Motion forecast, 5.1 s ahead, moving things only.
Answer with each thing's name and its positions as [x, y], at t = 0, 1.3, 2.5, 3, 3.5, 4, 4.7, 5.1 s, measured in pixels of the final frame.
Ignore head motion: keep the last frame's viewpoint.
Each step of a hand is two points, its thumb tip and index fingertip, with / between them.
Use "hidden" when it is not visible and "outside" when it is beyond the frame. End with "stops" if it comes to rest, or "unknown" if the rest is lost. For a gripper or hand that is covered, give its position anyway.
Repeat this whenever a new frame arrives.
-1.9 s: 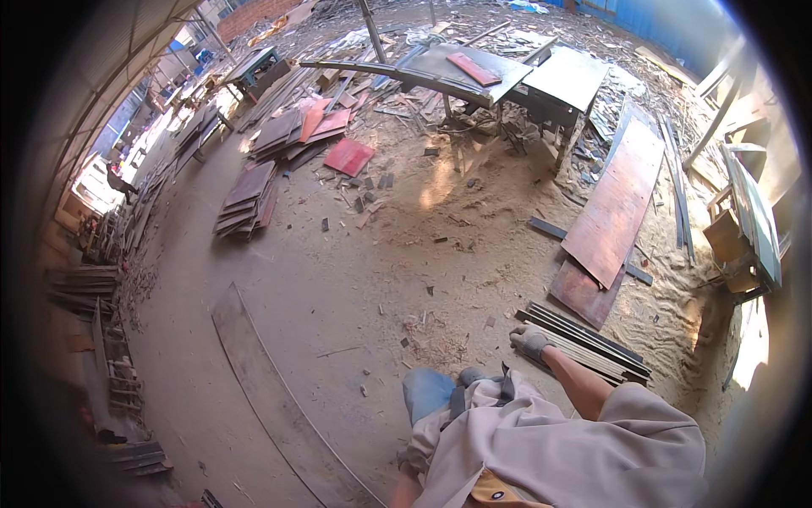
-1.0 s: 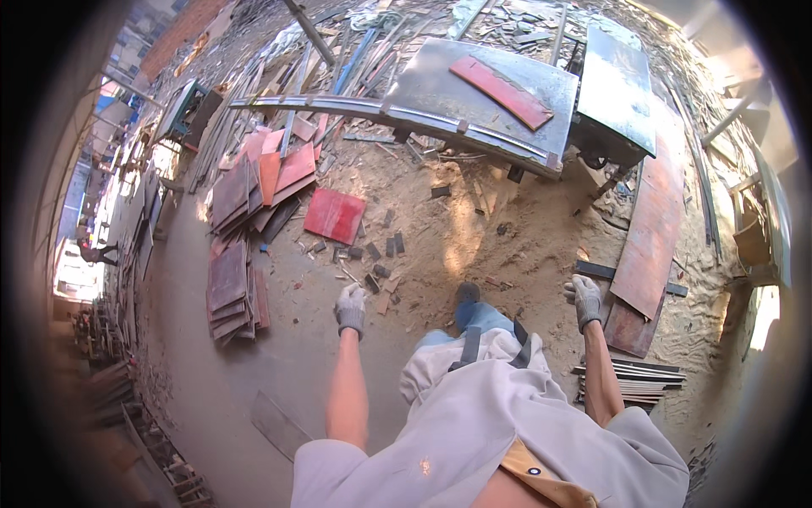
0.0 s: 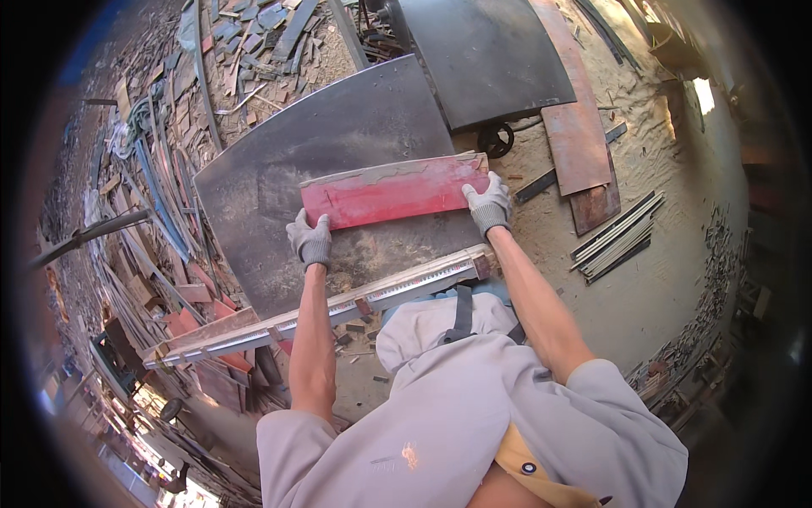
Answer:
red plywood board: [395, 190] [464, 174] [352, 20] [395, 104] [450, 228] [300, 38] stops
short red plywood piece: hidden hidden [455, 8] [519, 85] [492, 171] [470, 187] [464, 148] [455, 113]
sliding saw table with ruler fence: [330, 184] [328, 150] [285, 7] [308, 72] [345, 175] [347, 183] [337, 135] [328, 101]
left hand: [324, 217]/[300, 211] [406, 212]/[378, 202] [326, 20]/[315, 25] [371, 123]/[344, 110] [431, 230]/[419, 202] [464, 242]/[436, 214] [474, 223]/[460, 191] [471, 190]/[451, 154]
right hand: [467, 188]/[492, 174] [549, 164]/[553, 155] [485, 11]/[495, 17] [537, 111]/[535, 102] [516, 195]/[509, 182] [502, 214]/[502, 209] [498, 185]/[509, 163] [493, 152]/[485, 133]

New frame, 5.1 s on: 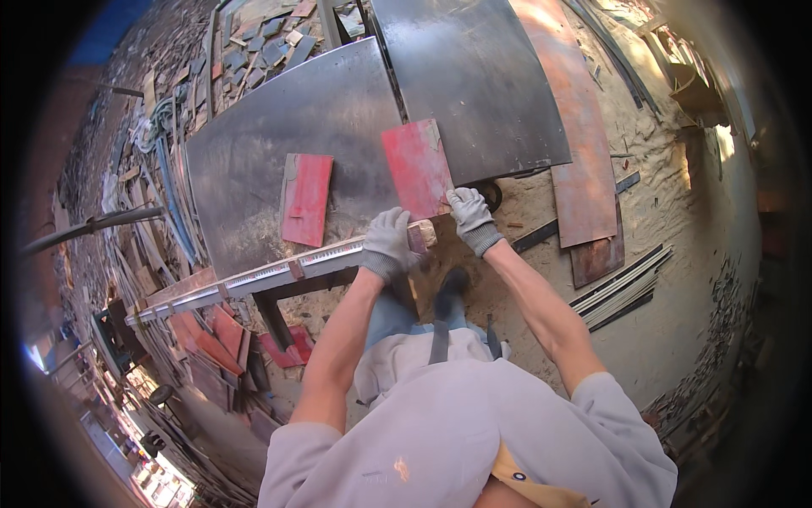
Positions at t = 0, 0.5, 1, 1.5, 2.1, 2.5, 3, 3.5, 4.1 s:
red plywood board: [306, 199] [306, 199] [306, 199] [306, 199] [306, 199] [306, 199] [306, 199] [339, 278] [337, 266]
short red plywood piece: [417, 169] [406, 135] [391, 91] [377, 51] [432, 80] [413, 165] [435, 273] [511, 320] [502, 296]
narrow red plywood strip: hidden hidden hidden hidden [366, 62] [392, 162] [422, 273] [506, 297] [498, 308]
sliding saw table with ruler fence: [292, 157] [287, 124] [281, 84] [272, 55] [267, 67] [284, 156] [345, 259] stops
left hand: [424, 250]/[406, 213] [411, 211]/[395, 177] [397, 158]/[380, 126] [382, 109]/[367, 83] [385, 122]/[368, 95] [423, 252]/[408, 211] [431, 316]/[406, 288] [371, 314]/[327, 281] [357, 293]/[316, 263]
right hand: [457, 209]/[449, 190] [445, 171]/[436, 153] [432, 126]/[422, 110] [414, 84]/[407, 69] [432, 103]/[431, 108] [430, 197]/[431, 184] [452, 312]/[458, 294] [481, 336]/[493, 316] [507, 319]/[519, 304]

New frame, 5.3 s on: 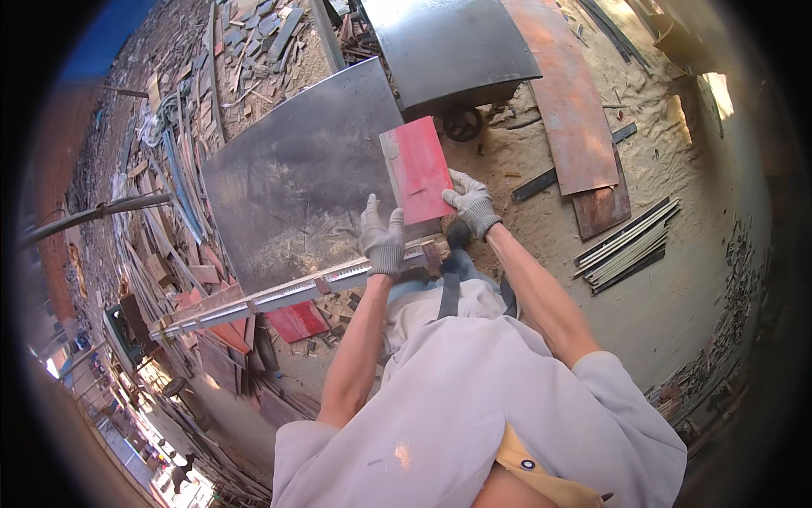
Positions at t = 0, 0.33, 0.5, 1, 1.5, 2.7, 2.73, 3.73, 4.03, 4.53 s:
red plywood board: [416, 170] [421, 182] [424, 186] [422, 182] [428, 183] [421, 178] [421, 178] [416, 168] [409, 148] [388, 87]
sliding saw table with ruler fence: [302, 178] [307, 170] [309, 160] [309, 160] [309, 160] [309, 160] [309, 160] [304, 154] [294, 137] [272, 76]
left hand: [401, 210]/[370, 196] [419, 223]/[405, 213] [426, 222]/[405, 215] [432, 196]/[399, 193] [440, 199]/[394, 178] [434, 193]/[387, 180] [434, 194]/[388, 181] [425, 240]/[406, 201] [407, 214]/[398, 180] [376, 129]/[367, 102]
right hand: [441, 192]/[443, 171] [447, 201]/[447, 180] [450, 204]/[451, 183] [451, 201]/[452, 182] [453, 207]/[454, 188] [448, 200]/[451, 181] [449, 200]/[451, 181] [442, 184]/[445, 165] [445, 183]/[443, 151] [425, 103]/[415, 82]

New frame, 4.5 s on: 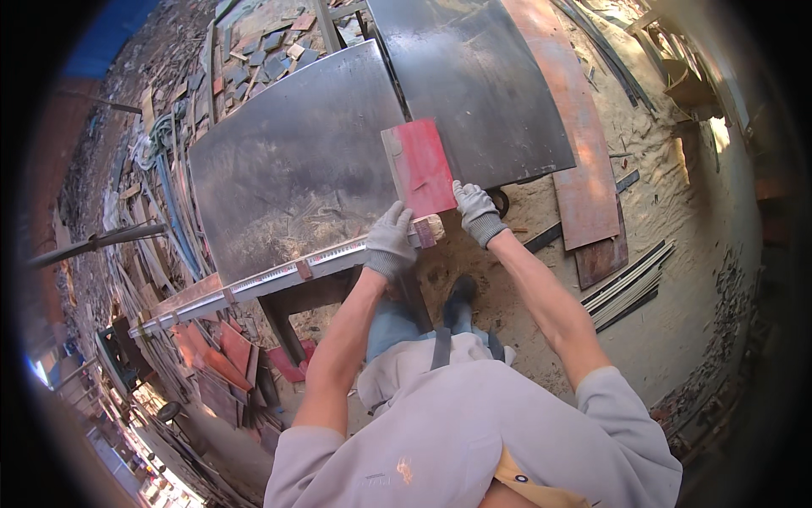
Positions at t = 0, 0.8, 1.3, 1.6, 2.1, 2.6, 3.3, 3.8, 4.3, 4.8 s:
red plywood board: [419, 169] [399, 104] [389, 66] [381, 52] [391, 114] [460, 243] hidden hidden hidden hidden
narrow red plywood strip: hidden hidden hidden hidden [451, 120] [471, 238] hidden hidden hidden hidden
sliding saw table with ruler fence: [296, 163] [286, 112] [281, 84] [276, 78] [284, 120] [336, 219] [353, 261] [334, 287] stops
left hand: [417, 241]/[407, 209] [393, 167]/[387, 139] [386, 125]/[375, 98] [367, 109]/[369, 90] [413, 188]/[386, 145] [466, 274]/[460, 261] [489, 348]/[490, 348] [369, 443]/[373, 445] [467, 490]/[466, 488] [317, 491]/[318, 488]
right hand: [465, 206]/[456, 180] [446, 140]/[436, 117] [432, 100]/[425, 80] [416, 87]/[419, 74] [458, 158]/[458, 147] [471, 286]/[476, 274] [677, 448]/[679, 439] [473, 423]/[465, 409] [360, 451]/[353, 448] [291, 465]/[298, 462]

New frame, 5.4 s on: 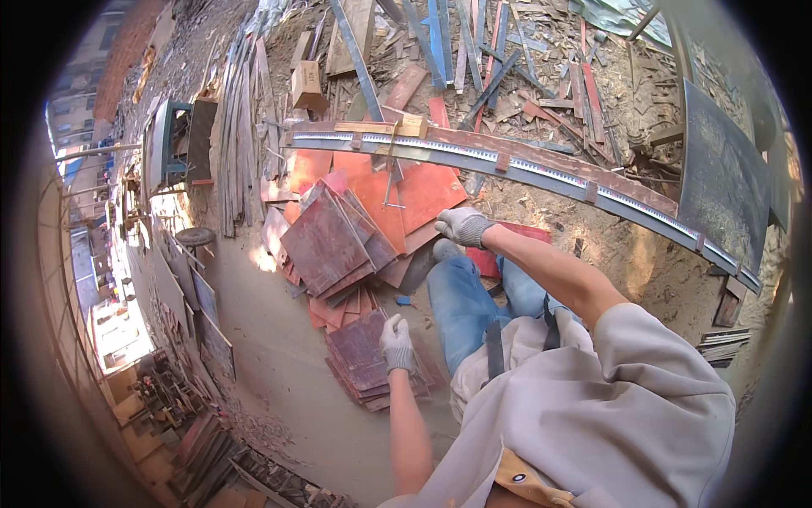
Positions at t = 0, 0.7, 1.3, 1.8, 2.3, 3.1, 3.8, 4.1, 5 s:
metal C-clamp: [393, 171] [391, 142] stops
wooden stop block: [387, 126] [393, 109] [398, 111] [399, 116] stops
left hand: [404, 319]/[399, 314] [382, 121]/[384, 108] [385, 122]/[388, 111] [384, 123]/[386, 114] [383, 126]/[386, 115] [382, 125]/[386, 116] [377, 123]/[373, 112] stops
right hand: [438, 226]/[444, 224] [382, 184]/[389, 192] [387, 165]/[372, 169] [381, 175]/[386, 182] [388, 181]/[383, 185] [389, 196]/[391, 184] [393, 190]/[400, 186] stops

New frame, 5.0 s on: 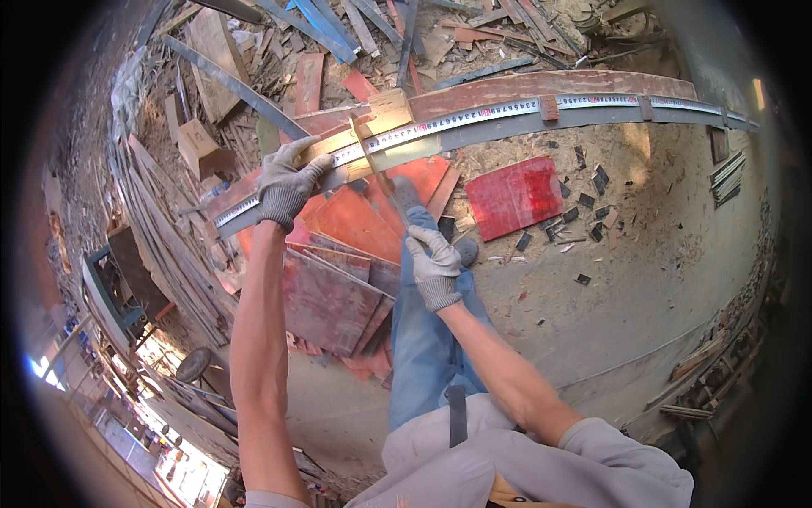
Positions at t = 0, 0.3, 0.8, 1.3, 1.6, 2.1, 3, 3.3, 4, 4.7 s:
metal C-clamp: [379, 171] [378, 172] [375, 170] [384, 166] [388, 164] [392, 166] [396, 173] [395, 174] [397, 178] [397, 162]
wooden stop block: [365, 122] [371, 119] [370, 119] [371, 119] [379, 114] [384, 109] [382, 118] [379, 116] [391, 109] [404, 92]
left hand: [329, 158]/[316, 142] [328, 159]/[317, 141] [324, 157]/[312, 140] [330, 154]/[338, 122] [364, 131]/[361, 117] [368, 126]/[366, 103] [371, 132]/[372, 112] [368, 133]/[367, 113] [376, 126]/[374, 105] [392, 106]/[382, 92]
right hand: [410, 239]/[415, 224] [408, 219]/[426, 197] [392, 198]/[389, 202] [398, 192]/[394, 211] [407, 187]/[390, 206] [415, 224]/[404, 214] [423, 235]/[415, 240] [422, 230]/[403, 242] [429, 221]/[410, 228] [414, 201]/[419, 207]

